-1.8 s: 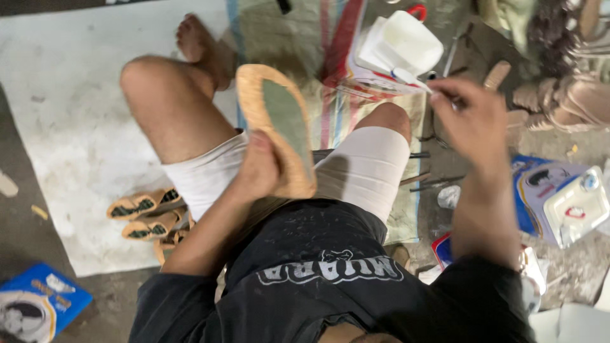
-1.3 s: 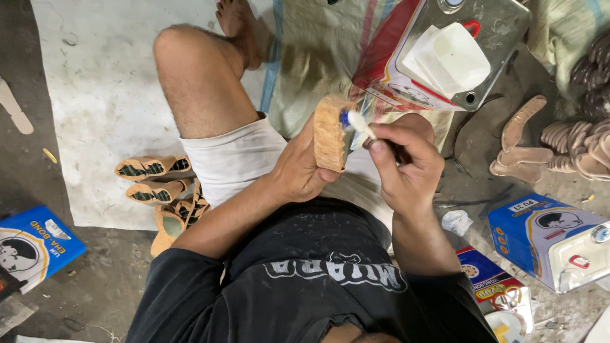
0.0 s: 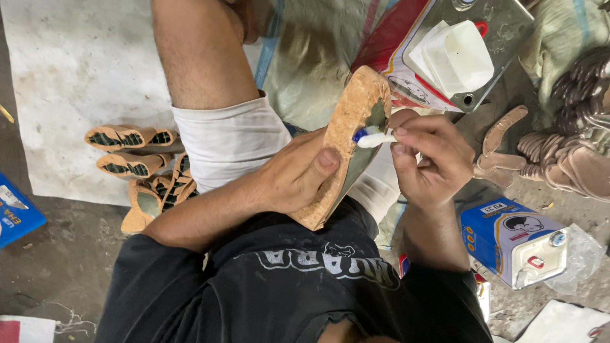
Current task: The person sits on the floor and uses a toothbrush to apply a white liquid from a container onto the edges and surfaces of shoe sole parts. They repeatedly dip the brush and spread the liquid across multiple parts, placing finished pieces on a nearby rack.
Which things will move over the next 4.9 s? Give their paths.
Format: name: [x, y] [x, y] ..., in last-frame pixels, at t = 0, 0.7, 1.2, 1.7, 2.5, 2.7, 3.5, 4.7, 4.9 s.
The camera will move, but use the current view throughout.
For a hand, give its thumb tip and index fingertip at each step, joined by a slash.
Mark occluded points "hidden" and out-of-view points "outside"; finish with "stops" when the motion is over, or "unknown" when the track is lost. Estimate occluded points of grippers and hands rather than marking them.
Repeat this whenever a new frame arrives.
white and blue toothbrush: [391, 138] [384, 158] [390, 137] [372, 159] [476, 70] [453, 122] [380, 153] [386, 187] [493, 152]
cork wedge sole with green base: [343, 148] [335, 146] [336, 152] [329, 143] [306, 128] [317, 125] [341, 134] [346, 159] [334, 158]
left hand: [333, 154]/[360, 135] [318, 136]/[350, 134] [324, 143]/[349, 142] [312, 127]/[333, 145] [304, 120]/[296, 88] [313, 125]/[315, 94] [338, 150]/[332, 100] [343, 142]/[346, 112] [325, 147]/[352, 130]
right hand: [395, 137]/[402, 128] [392, 153]/[395, 146] [403, 141]/[407, 134] [383, 156]/[382, 150] [485, 81]/[481, 74] [460, 127]/[459, 122] [385, 155]/[386, 149] [403, 181]/[396, 180] [435, 162]/[435, 132]

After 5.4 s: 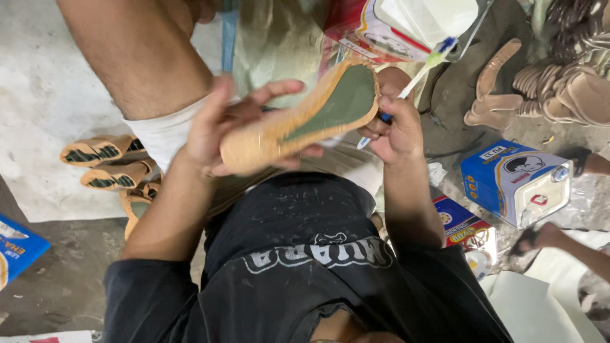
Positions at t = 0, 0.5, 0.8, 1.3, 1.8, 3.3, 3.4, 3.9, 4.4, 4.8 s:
white and blue toothbrush: [408, 89] [386, 111] [347, 116] [343, 112] [359, 103] [353, 108] [340, 107] [362, 131] [467, 10] [419, 73]
cork wedge sole with green base: [305, 119] [226, 68] [250, 96] [266, 102] [275, 111] [265, 103] [268, 99] [276, 98] [290, 111] [294, 89]
left hand: [227, 82]/[301, 92] [185, 92]/[231, 25] [226, 135]/[264, 56] [244, 135]/[292, 95] [244, 125]/[309, 106] [235, 128]/[283, 88] [232, 115]/[294, 93] [227, 60]/[287, 57] [264, 85]/[309, 93] [259, 76]/[295, 65]
right hand: [385, 97]/[365, 88] [374, 128]/[392, 104] [349, 121]/[355, 111] [345, 116]/[351, 104] [365, 109]/[370, 97] [359, 111]/[363, 97] [351, 110]/[353, 100] [379, 118]/[381, 112] [477, 14]/[475, 5] [421, 82]/[422, 68]

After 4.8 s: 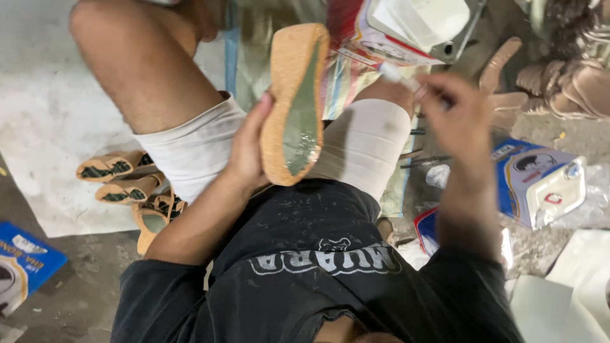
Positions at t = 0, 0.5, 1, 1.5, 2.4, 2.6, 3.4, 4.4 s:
white and blue toothbrush: [414, 86] [334, 130] [321, 162] [318, 158] [375, 111] [324, 157] [478, 115] outside
cork wedge sole with green base: [295, 105] [296, 111] [293, 113] [292, 120] [316, 130] [300, 106] [339, 76] outside
left hand: [262, 94]/[296, 82] [274, 118]/[283, 79] [264, 106]/[283, 74] [262, 104]/[300, 91] [286, 99]/[329, 116] [264, 95]/[313, 96] [256, 43]/[293, 48] [338, 68]/[339, 52]
right hand: [416, 93]/[416, 81] [342, 133]/[341, 124] [329, 160]/[327, 154] [330, 153]/[323, 148] [386, 119]/[380, 109] [347, 154]/[343, 147] [411, 127]/[424, 76] outside

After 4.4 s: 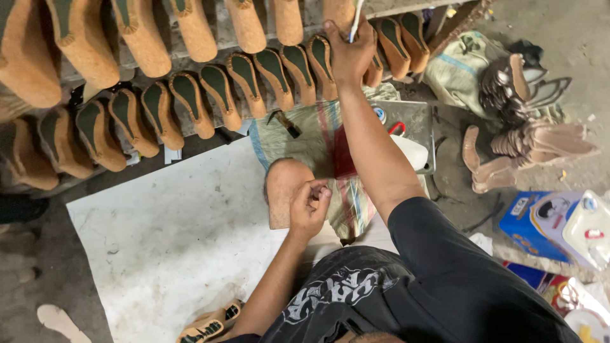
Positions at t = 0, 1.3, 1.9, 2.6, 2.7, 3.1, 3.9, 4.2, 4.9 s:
white and blue toothbrush: [356, 19] [459, 171] [446, 167] [433, 162] [442, 175] [456, 197] stops
cork wedge sole with green base: outside outside [289, 304] [411, 184] [435, 187] [441, 200] [444, 204] [437, 205] [434, 207]
left hand: [328, 191]/[325, 183] [171, 317]/[160, 322] [186, 309]/[184, 313] [356, 228]/[353, 192] [386, 218]/[374, 185] [406, 228]/[401, 206] [420, 232]/[417, 210] [414, 232]/[405, 206] [415, 233]/[402, 208]
right hand: [327, 19]/[357, 3] [458, 176]/[457, 175] [475, 160]/[487, 149] [443, 169]/[437, 163] [450, 180]/[444, 174] [465, 204]/[462, 195] stops

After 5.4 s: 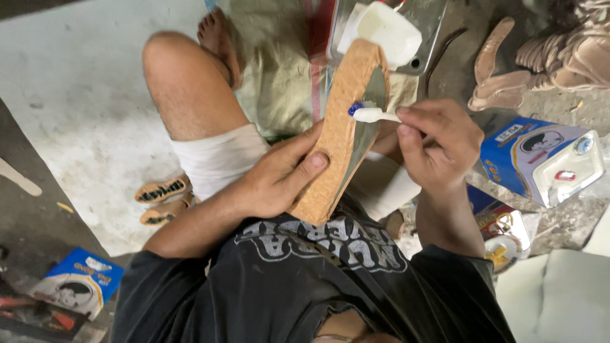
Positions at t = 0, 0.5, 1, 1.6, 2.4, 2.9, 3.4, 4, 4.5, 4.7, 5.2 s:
white and blue toothbrush: [391, 116] [368, 156] [414, 38] [377, 124] [356, 147] [369, 162] [454, 99] [372, 132] [358, 121] [363, 108] [367, 99]
cork wedge sole with green base: [345, 131] [333, 120] [288, 118] [310, 88] [312, 104] [326, 130] [334, 125] [278, 93] [288, 105] [294, 104] [297, 107]
left hand: [321, 158]/[333, 117] [311, 142]/[319, 99] [277, 109]/[292, 109] [289, 114]/[294, 85] [290, 120]/[299, 85] [302, 124]/[326, 116] [253, 96]/[315, 111] [255, 115]/[287, 74] [270, 126]/[297, 87] [271, 115]/[300, 87] [265, 113]/[306, 94]
right hand: [405, 119]/[407, 110] [379, 154]/[377, 150] [408, 49]/[408, 43] [381, 129]/[380, 117] [363, 148]/[363, 140] [388, 159]/[384, 146] [415, 112]/[399, 86] [376, 139]/[380, 130] [360, 126]/[365, 113] [368, 114]/[374, 105] [377, 106]/[378, 95]

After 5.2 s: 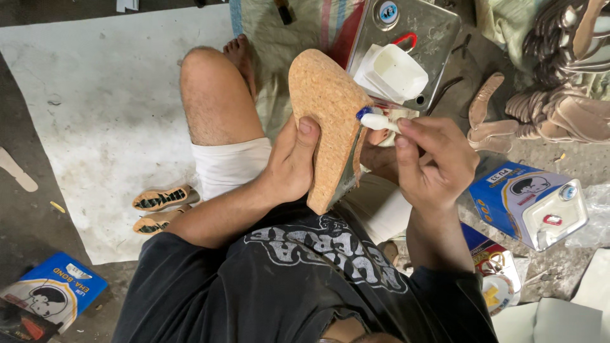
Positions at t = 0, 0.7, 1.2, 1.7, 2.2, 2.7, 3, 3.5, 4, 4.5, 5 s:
white and blue toothbrush: [395, 127] [375, 152] [420, 114] [426, 81] [363, 157] [346, 174] [352, 151] [350, 166] [388, 168] [447, 154] [400, 175]
cork wedge sole with green base: [331, 126] [328, 121] [307, 125] [315, 114] [335, 113] [326, 116] [327, 127] [329, 137] [330, 138] [337, 146] [326, 122]
left hand: [305, 127]/[337, 116] [295, 109]/[335, 104] [279, 84]/[326, 90] [290, 99]/[329, 103] [316, 127]/[318, 84] [307, 115]/[318, 79] [307, 115]/[325, 87] [311, 112]/[344, 126] [310, 106]/[350, 130] [277, 81]/[351, 136] [253, 97]/[313, 51]
right hand: [403, 134]/[406, 125] [381, 156]/[382, 148] [420, 128]/[426, 117] [435, 82]/[431, 73] [369, 158]/[370, 145] [354, 172]/[353, 166] [359, 155]/[360, 149] [359, 156]/[353, 155] [387, 173]/[382, 148] [401, 165]/[411, 123] [380, 189]/[398, 150]

